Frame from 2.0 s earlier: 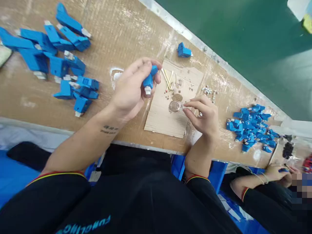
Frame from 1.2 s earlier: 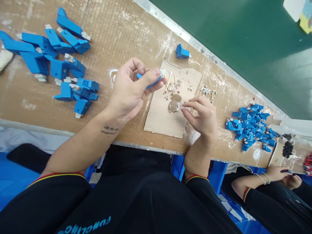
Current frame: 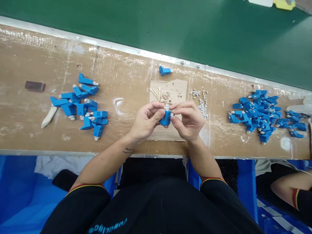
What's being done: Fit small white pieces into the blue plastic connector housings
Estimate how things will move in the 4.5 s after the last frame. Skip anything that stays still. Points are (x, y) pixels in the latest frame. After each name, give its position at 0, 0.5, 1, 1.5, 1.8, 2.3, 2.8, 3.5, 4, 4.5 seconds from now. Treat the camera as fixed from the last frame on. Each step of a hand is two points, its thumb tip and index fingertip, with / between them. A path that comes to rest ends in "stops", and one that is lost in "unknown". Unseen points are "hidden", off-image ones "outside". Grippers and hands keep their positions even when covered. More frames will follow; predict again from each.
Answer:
blue plastic connector housing: (166, 117) (165, 118) (165, 119) (164, 119) (167, 120) (165, 117) (169, 121) (167, 118) (262, 108) hidden
left hand: (168, 109)/(165, 109) (169, 111)/(164, 110) (172, 114)/(163, 114) (171, 116)/(162, 116) (174, 125)/(168, 115) (168, 118)/(169, 111) (170, 122)/(161, 122) (164, 112)/(158, 110) (107, 85)/(95, 81) (107, 78)/(105, 65)
right hand: (170, 117)/(170, 114) (170, 116)/(168, 115) (168, 116)/(168, 118) (166, 120)/(167, 122) (168, 122)/(171, 124) (167, 121)/(168, 121) (163, 127)/(162, 118) (167, 123)/(165, 117) (255, 104)/(256, 99) (293, 97)/(283, 95)

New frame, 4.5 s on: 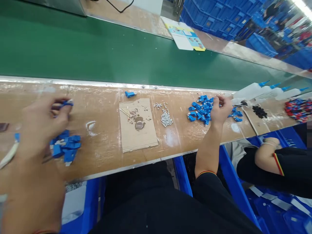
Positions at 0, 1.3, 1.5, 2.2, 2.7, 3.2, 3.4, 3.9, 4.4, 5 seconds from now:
blue plastic connector housing: (65, 104) (123, 124) (122, 124) (112, 117) (113, 118) (114, 119) (114, 119) (115, 119) (128, 120) (136, 124)
small white plastic piece: hidden (137, 123) (135, 123) (143, 122) (143, 123) (143, 124) (143, 124) (143, 124) (145, 119) (139, 120)
left hand: (77, 107)/(75, 99) (133, 121)/(128, 123) (134, 122)/(127, 123) (105, 107)/(111, 112) (108, 108)/(112, 112) (109, 108)/(113, 112) (110, 109)/(113, 113) (113, 112)/(115, 114) (128, 118)/(130, 114) (135, 122)/(138, 118)
right hand: (213, 96)/(210, 96) (138, 123)/(133, 123) (136, 124)/(131, 124) (145, 122)/(143, 123) (144, 123)/(143, 124) (144, 123)/(143, 124) (144, 123)/(143, 124) (143, 123)/(143, 124) (145, 119)/(143, 118) (139, 121)/(137, 121)

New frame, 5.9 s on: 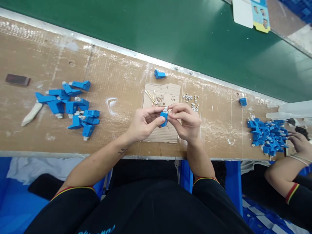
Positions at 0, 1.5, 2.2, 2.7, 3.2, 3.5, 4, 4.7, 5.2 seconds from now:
blue plastic connector housing: (163, 118) (240, 115) stops
blue plastic connector housing: (83, 104) hidden (137, 89) (151, 115) (152, 117) (154, 118) (143, 109) (142, 108) (157, 112)
small white plastic piece: hidden hidden hidden (185, 112) (169, 118) (167, 122) (170, 114) (166, 115) (179, 114)
right hand: (167, 118)/(166, 120) (259, 120)/(259, 118) (197, 105)/(193, 104) (187, 112)/(190, 107) (167, 122)/(175, 111) (166, 126)/(174, 114) (171, 115)/(177, 111) (168, 116)/(172, 113) (178, 116)/(195, 115)

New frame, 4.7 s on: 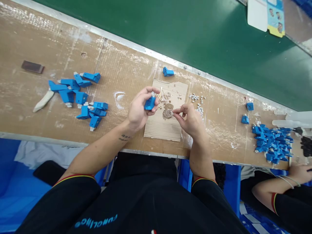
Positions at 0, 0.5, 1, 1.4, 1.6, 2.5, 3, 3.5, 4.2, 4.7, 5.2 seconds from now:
blue plastic connector housing: (150, 103) (165, 108) (172, 116) (175, 112) (175, 112) (172, 114) (171, 114) (172, 115) (175, 124) (221, 113) (229, 119)
small white plastic piece: (171, 113) (186, 112) (183, 114) (185, 113) (181, 113) (178, 113) hidden hidden hidden hidden hidden
left hand: (152, 95)/(156, 93) (171, 104)/(169, 100) (179, 122)/(171, 108) (175, 114)/(174, 102) (178, 121)/(174, 106) (180, 125)/(173, 108) (180, 126)/(174, 112) (174, 124)/(178, 110) (174, 129)/(179, 116) (142, 113)/(140, 100) (118, 108)/(105, 102)
right hand: (173, 114)/(178, 111) (185, 113)/(202, 115) (183, 117)/(198, 115) (184, 115)/(200, 114) (181, 116)/(198, 115) (177, 116)/(192, 117) (175, 116)/(188, 123) (178, 124)/(193, 114) (173, 135)/(181, 119) (218, 113)/(225, 111) (234, 108)/(236, 106)

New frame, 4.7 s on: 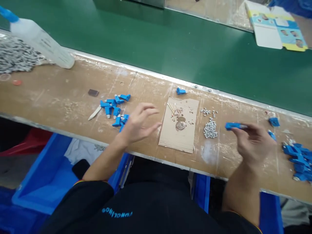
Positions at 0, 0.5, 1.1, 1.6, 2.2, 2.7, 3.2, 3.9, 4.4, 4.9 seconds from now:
blue plastic connector housing: (234, 126) (245, 134) (257, 142) stops
blue plastic connector housing: (125, 118) (129, 115) (159, 102) (167, 111) (173, 130) (173, 131) (166, 120) (171, 116) (177, 121) (178, 127)
small white plastic piece: hidden hidden hidden (200, 122) (185, 129) (183, 128) (186, 125) (184, 125) (196, 124) (191, 127)
left hand: (158, 123)/(158, 113) (141, 119)/(131, 115) (168, 108)/(158, 98) (171, 112)/(169, 100) (189, 129)/(182, 129) (189, 127)/(181, 128) (168, 121)/(166, 110) (175, 119)/(172, 108) (181, 122)/(177, 113) (187, 134)/(182, 121)
right hand: (231, 126)/(238, 125) (249, 122)/(253, 120) (205, 116)/(201, 116) (198, 123)/(198, 121) (182, 130)/(181, 129) (184, 128)/(182, 127) (187, 125)/(184, 125) (185, 125)/(183, 125) (194, 125)/(192, 123) (191, 128)/(188, 125)

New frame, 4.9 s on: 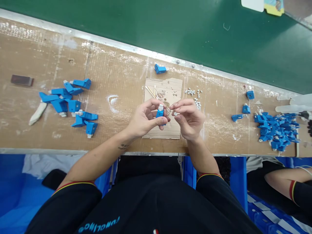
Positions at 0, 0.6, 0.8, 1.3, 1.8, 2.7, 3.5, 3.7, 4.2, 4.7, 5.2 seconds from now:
blue plastic connector housing: (160, 116) (165, 113) (164, 113) (163, 113) (163, 113) (162, 113) (164, 118) (165, 116) (240, 116) (243, 117) (243, 117)
blue plastic connector housing: (89, 116) (89, 116) (89, 116) (89, 116) (89, 116) (89, 116) (89, 116) (89, 116) (87, 116) (109, 100) (149, 106)
small white plastic piece: (175, 114) (170, 112) (169, 112) (168, 112) (168, 112) hidden hidden hidden hidden hidden hidden
left hand: (171, 124)/(164, 108) (173, 125)/(168, 106) (173, 126)/(167, 107) (173, 128)/(166, 107) (174, 128)/(167, 107) (175, 127)/(168, 108) (171, 130)/(164, 119) (176, 128)/(167, 117) (95, 115)/(85, 110) (119, 96)/(100, 81) (164, 105)/(154, 105)
right hand: (175, 116)/(172, 112) (170, 115)/(168, 113) (169, 114)/(167, 112) (168, 113)/(166, 112) (168, 113)/(165, 112) (168, 113)/(166, 113) (167, 125)/(164, 115) (166, 120)/(165, 111) (230, 112)/(234, 111) (195, 98)/(191, 98) (185, 103)/(183, 101)

